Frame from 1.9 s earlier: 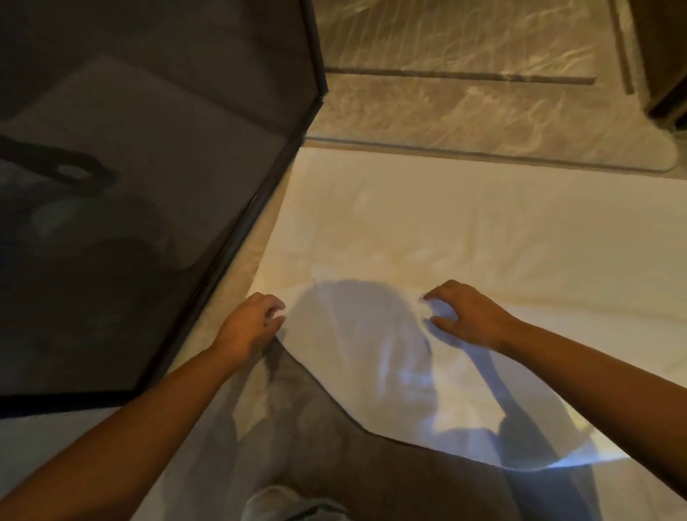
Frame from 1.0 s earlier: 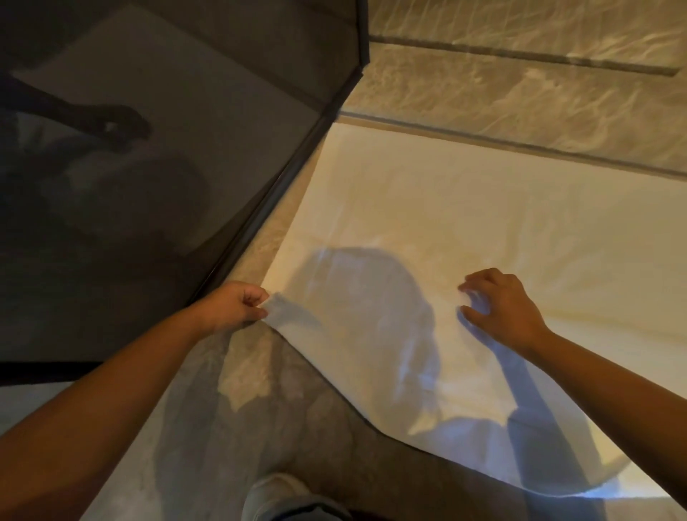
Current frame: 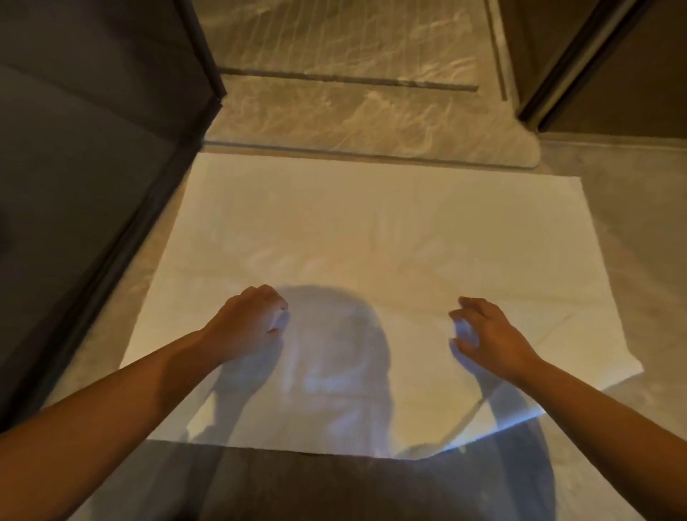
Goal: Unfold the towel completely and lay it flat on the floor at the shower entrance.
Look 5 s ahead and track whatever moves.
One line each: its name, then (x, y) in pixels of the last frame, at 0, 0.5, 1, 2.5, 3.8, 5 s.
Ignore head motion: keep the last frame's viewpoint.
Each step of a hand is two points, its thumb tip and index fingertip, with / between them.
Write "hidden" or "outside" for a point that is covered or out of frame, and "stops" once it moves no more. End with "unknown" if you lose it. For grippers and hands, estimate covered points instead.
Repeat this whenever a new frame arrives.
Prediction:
white bath mat towel: (378, 281) (363, 282) (356, 279) (374, 284) (359, 276) (343, 273)
left hand: (276, 323)/(284, 304) (345, 367)/(359, 298) (345, 372)/(360, 299) (291, 345)/(283, 298) (249, 331)/(243, 274) (293, 346)/(284, 275)
right hand: (453, 340)/(452, 313) (525, 390)/(523, 358) (551, 410)/(553, 390) (449, 344)/(453, 290) (404, 318)/(414, 264) (472, 345)/(489, 288)

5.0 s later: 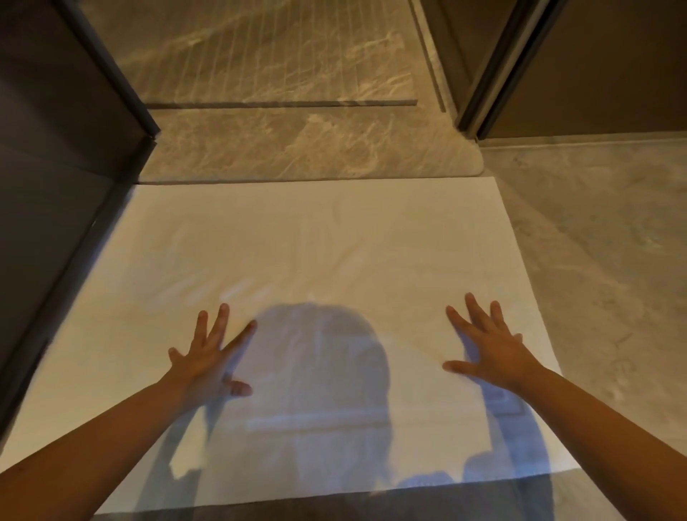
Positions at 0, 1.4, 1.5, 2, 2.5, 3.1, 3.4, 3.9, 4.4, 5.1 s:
left hand: (255, 393)/(238, 316) (256, 334)/(254, 288) (257, 304)/(259, 266) (315, 309)/(305, 283) (313, 311)/(302, 283) (314, 308)/(300, 280) (315, 307)/(302, 281) (286, 280)/(271, 252) (286, 281)/(270, 253) (342, 302)/(335, 279)
right hand: (441, 364)/(451, 302) (440, 361)/(447, 309) (421, 338)/(427, 292) (346, 296)/(336, 265) (372, 236)/(374, 209) (361, 308)/(359, 280) (414, 283)/(417, 252) (360, 271)/(359, 242) (409, 249)/(421, 225) (396, 334)/(398, 296)

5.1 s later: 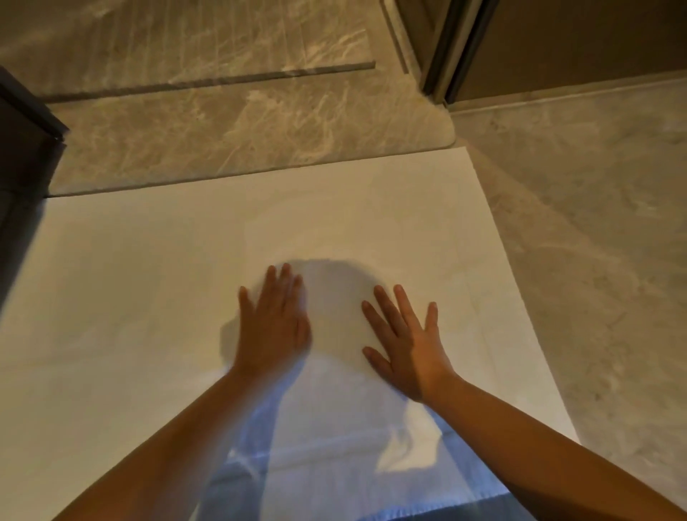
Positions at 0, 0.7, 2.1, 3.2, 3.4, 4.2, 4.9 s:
white bath mat towel: (263, 322) (268, 336) (244, 338) (212, 324) (211, 322) (249, 331) (252, 333)
left hand: (300, 317)/(293, 289) (377, 383)/(362, 355) (43, 437)/(49, 415) (63, 427)/(56, 389) (64, 427)/(57, 388) (64, 424)/(56, 399) (237, 438)/(196, 349)
right hand: (367, 344)/(367, 299) (446, 404)/(448, 365) (160, 383)/(146, 340) (79, 297)/(75, 261) (101, 306)/(96, 274) (324, 338)/(344, 312) (442, 393)/(459, 324)

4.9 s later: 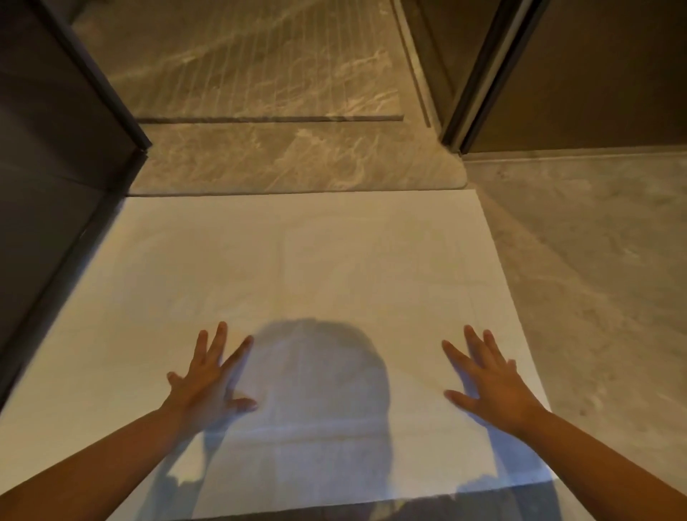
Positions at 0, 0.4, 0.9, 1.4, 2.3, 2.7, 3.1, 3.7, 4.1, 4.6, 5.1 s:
left hand: (264, 406)/(235, 331) (254, 412)/(230, 331) (254, 410)/(227, 333) (248, 410)/(228, 335) (265, 431)/(247, 360) (260, 443)/(244, 372) (188, 440)/(184, 407) (131, 512)/(133, 443) (155, 452)/(150, 421) (265, 425)/(271, 377) (279, 412)/(281, 363)
right hand: (443, 393)/(461, 333) (438, 392)/(458, 335) (433, 392)/(450, 335) (439, 394)/(448, 337) (416, 410)/(427, 347) (415, 415)/(430, 347) (344, 403)/(331, 369) (223, 384)/(224, 374) (406, 311)/(412, 285) (389, 337)/(387, 304) (404, 374)/(403, 333)

